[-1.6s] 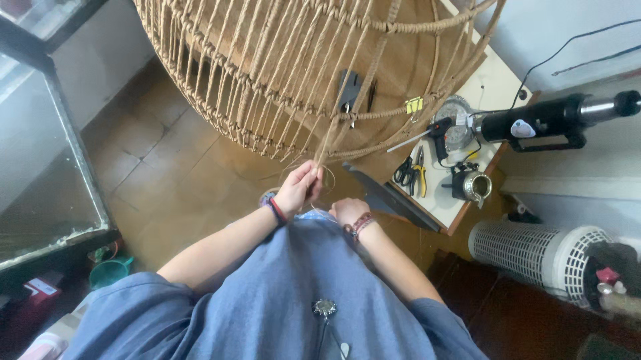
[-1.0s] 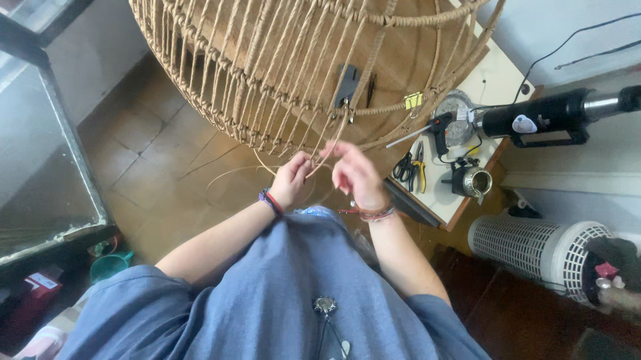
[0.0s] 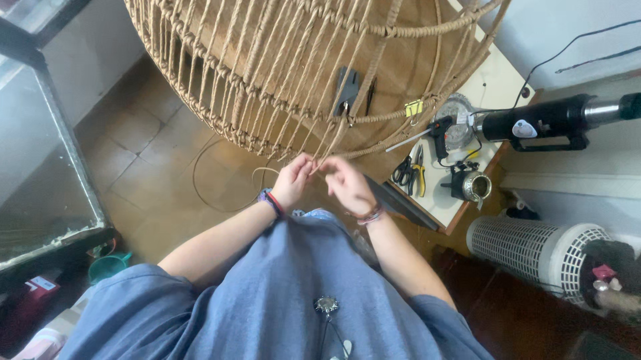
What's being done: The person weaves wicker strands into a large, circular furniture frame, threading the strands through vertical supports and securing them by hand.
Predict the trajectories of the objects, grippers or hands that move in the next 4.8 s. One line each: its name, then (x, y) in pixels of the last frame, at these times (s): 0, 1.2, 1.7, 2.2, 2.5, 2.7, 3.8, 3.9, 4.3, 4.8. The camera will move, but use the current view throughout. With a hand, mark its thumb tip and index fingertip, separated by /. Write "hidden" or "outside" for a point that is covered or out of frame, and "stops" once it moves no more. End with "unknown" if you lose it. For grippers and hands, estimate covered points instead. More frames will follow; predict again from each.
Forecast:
long tan wicker strand: (317, 168) (318, 166) (317, 165) (315, 186) (310, 187) (312, 167) (345, 227) (357, 233) (311, 199) (320, 203)
left hand: (312, 163)/(319, 169) (308, 165)/(314, 171) (307, 162)/(312, 166) (312, 164)/(316, 180) (309, 161)/(314, 173) (307, 157)/(316, 164) (305, 175)/(313, 177) (304, 174)/(313, 176) (302, 191)/(307, 199) (304, 193)/(310, 200)
right hand: (332, 179)/(327, 164) (330, 174)/(323, 184) (332, 193)/(332, 183) (320, 205)/(319, 200) (323, 204)/(317, 198) (323, 178)/(320, 159) (342, 234)/(333, 235) (355, 233)/(346, 232) (319, 219)/(318, 217) (321, 215)/(319, 204)

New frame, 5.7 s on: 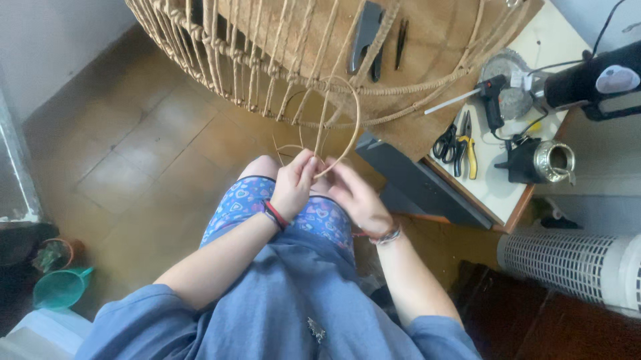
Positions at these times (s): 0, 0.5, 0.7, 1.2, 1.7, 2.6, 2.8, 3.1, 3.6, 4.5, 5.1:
long tan wicker strand: (329, 168) (329, 174) (319, 164) (319, 169) (320, 160) (318, 182) (328, 176) (321, 172) (315, 176) (340, 173) (309, 158)
left hand: (314, 159)/(319, 173) (309, 157)/(318, 161) (310, 157)/(322, 154) (312, 160)/(325, 163) (309, 159)/(319, 167) (307, 166)/(317, 173) (308, 161)/(316, 165) (318, 167)/(325, 175) (312, 164)/(320, 172) (305, 136)/(310, 138) (304, 124)/(309, 135)
right hand: (339, 194)/(326, 170) (352, 167)/(331, 150) (334, 212)/(332, 217) (338, 217)/(337, 218) (335, 212)/(336, 220) (320, 228)/(324, 229) (345, 171)/(328, 149) (333, 223)/(334, 223) (335, 206)/(334, 204) (350, 190)/(335, 191) (326, 174)/(319, 165)

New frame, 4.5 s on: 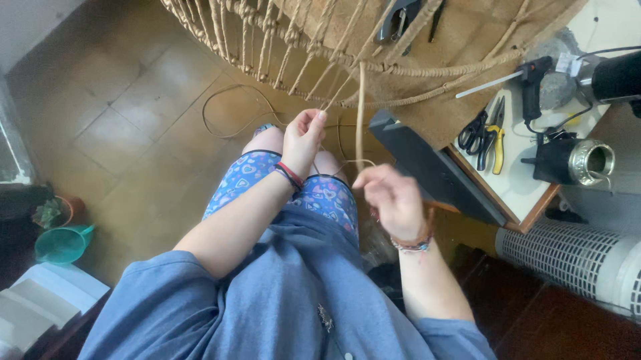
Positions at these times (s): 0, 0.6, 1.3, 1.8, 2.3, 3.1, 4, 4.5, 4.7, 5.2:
long tan wicker strand: (359, 160) (325, 139) (351, 122) (354, 205) (343, 144) (324, 160) (326, 152) (327, 147) (357, 180) (342, 172)
left hand: (322, 112)/(327, 114) (323, 99)/(327, 113) (325, 84)/(326, 82) (325, 130)/(344, 136) (340, 146)/(326, 160) (329, 130)/(317, 158) (329, 133)/(320, 167) (334, 145)/(321, 174) (335, 167)/(318, 161) (335, 159)/(326, 160)
right hand: (371, 184)/(353, 183) (343, 157)/(335, 147) (361, 123)/(347, 117) (356, 220)/(352, 205) (365, 171)/(362, 151) (363, 219)/(365, 225) (352, 205)/(352, 210) (360, 213)/(361, 214) (364, 182)/(345, 163) (352, 188)/(338, 173)

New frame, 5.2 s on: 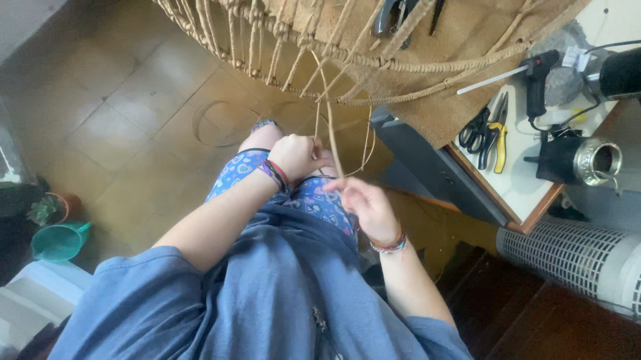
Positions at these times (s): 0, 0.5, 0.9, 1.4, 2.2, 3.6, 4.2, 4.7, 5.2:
long tan wicker strand: (340, 172) (374, 164) (348, 136) (326, 133) (337, 142) (359, 52) (384, 32) (362, 144) (340, 142)
left hand: (333, 158)/(323, 159) (332, 151)/(328, 157) (333, 163)/(321, 160) (330, 133)/(315, 157) (326, 130)/(330, 149) (368, 113)/(367, 92) (379, 63)/(365, 60) (341, 148)/(332, 155) (339, 136)/(346, 152)
right hand: (350, 190)/(335, 174) (369, 178)/(357, 190) (358, 151)/(340, 136) (333, 148)/(329, 134) (352, 153)/(340, 130) outside/(410, 26) (421, 82)/(424, 51) (424, 90)/(378, 93) (335, 195)/(332, 184)

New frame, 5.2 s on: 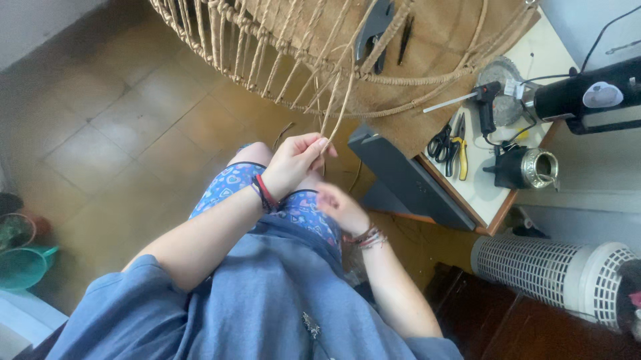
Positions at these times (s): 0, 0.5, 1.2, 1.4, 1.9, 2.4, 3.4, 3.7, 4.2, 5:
long tan wicker strand: (325, 148) (317, 149) (321, 153) (330, 129) (334, 148) (338, 149) (325, 160) (331, 149) (338, 141) (323, 137)
left hand: (326, 139)/(332, 154) (318, 140)/(335, 139) (317, 140)/(327, 147) (318, 138)/(326, 144) (320, 139)/(327, 150) (317, 140)/(323, 149) (318, 143)/(323, 155) (316, 143)/(319, 155) (311, 144)/(314, 152) (318, 139)/(325, 151)
right hand: (321, 199)/(318, 189) (333, 212)/(330, 218) (325, 174)/(336, 120) (332, 109)/(337, 109) (346, 165)/(340, 137) (356, 159)/(341, 150) (327, 198)/(327, 208) (368, 163)/(336, 143) (357, 147)/(330, 130) (357, 99)/(354, 114)

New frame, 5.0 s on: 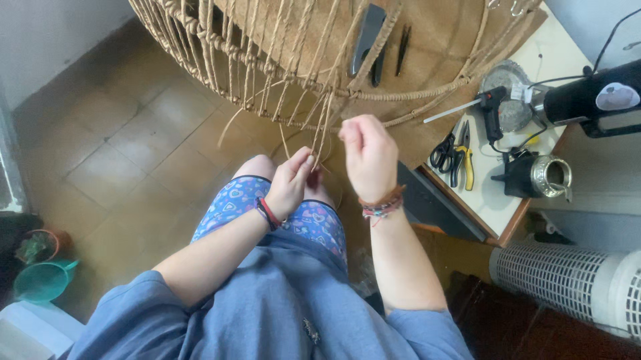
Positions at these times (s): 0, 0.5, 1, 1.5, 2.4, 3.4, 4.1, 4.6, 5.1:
long tan wicker strand: (319, 155) (300, 159) (326, 154) (310, 171) (336, 105) outside (415, 89) (373, 88) (382, 104)
left hand: (316, 155)/(323, 166) (307, 155)/(316, 160) (306, 164)/(317, 155) (304, 158)/(313, 155) (326, 127)/(324, 110) outside (385, 112)/(362, 119) (388, 61)/(399, 92) (385, 82)/(377, 97)
right hand: (348, 119)/(346, 133) (321, 205)/(322, 209) (317, 137)/(329, 133) (325, 221)/(332, 226) (322, 73)/(328, 88) outside outside/(411, 24) (370, 200)/(376, 207) (384, 189)/(378, 183)

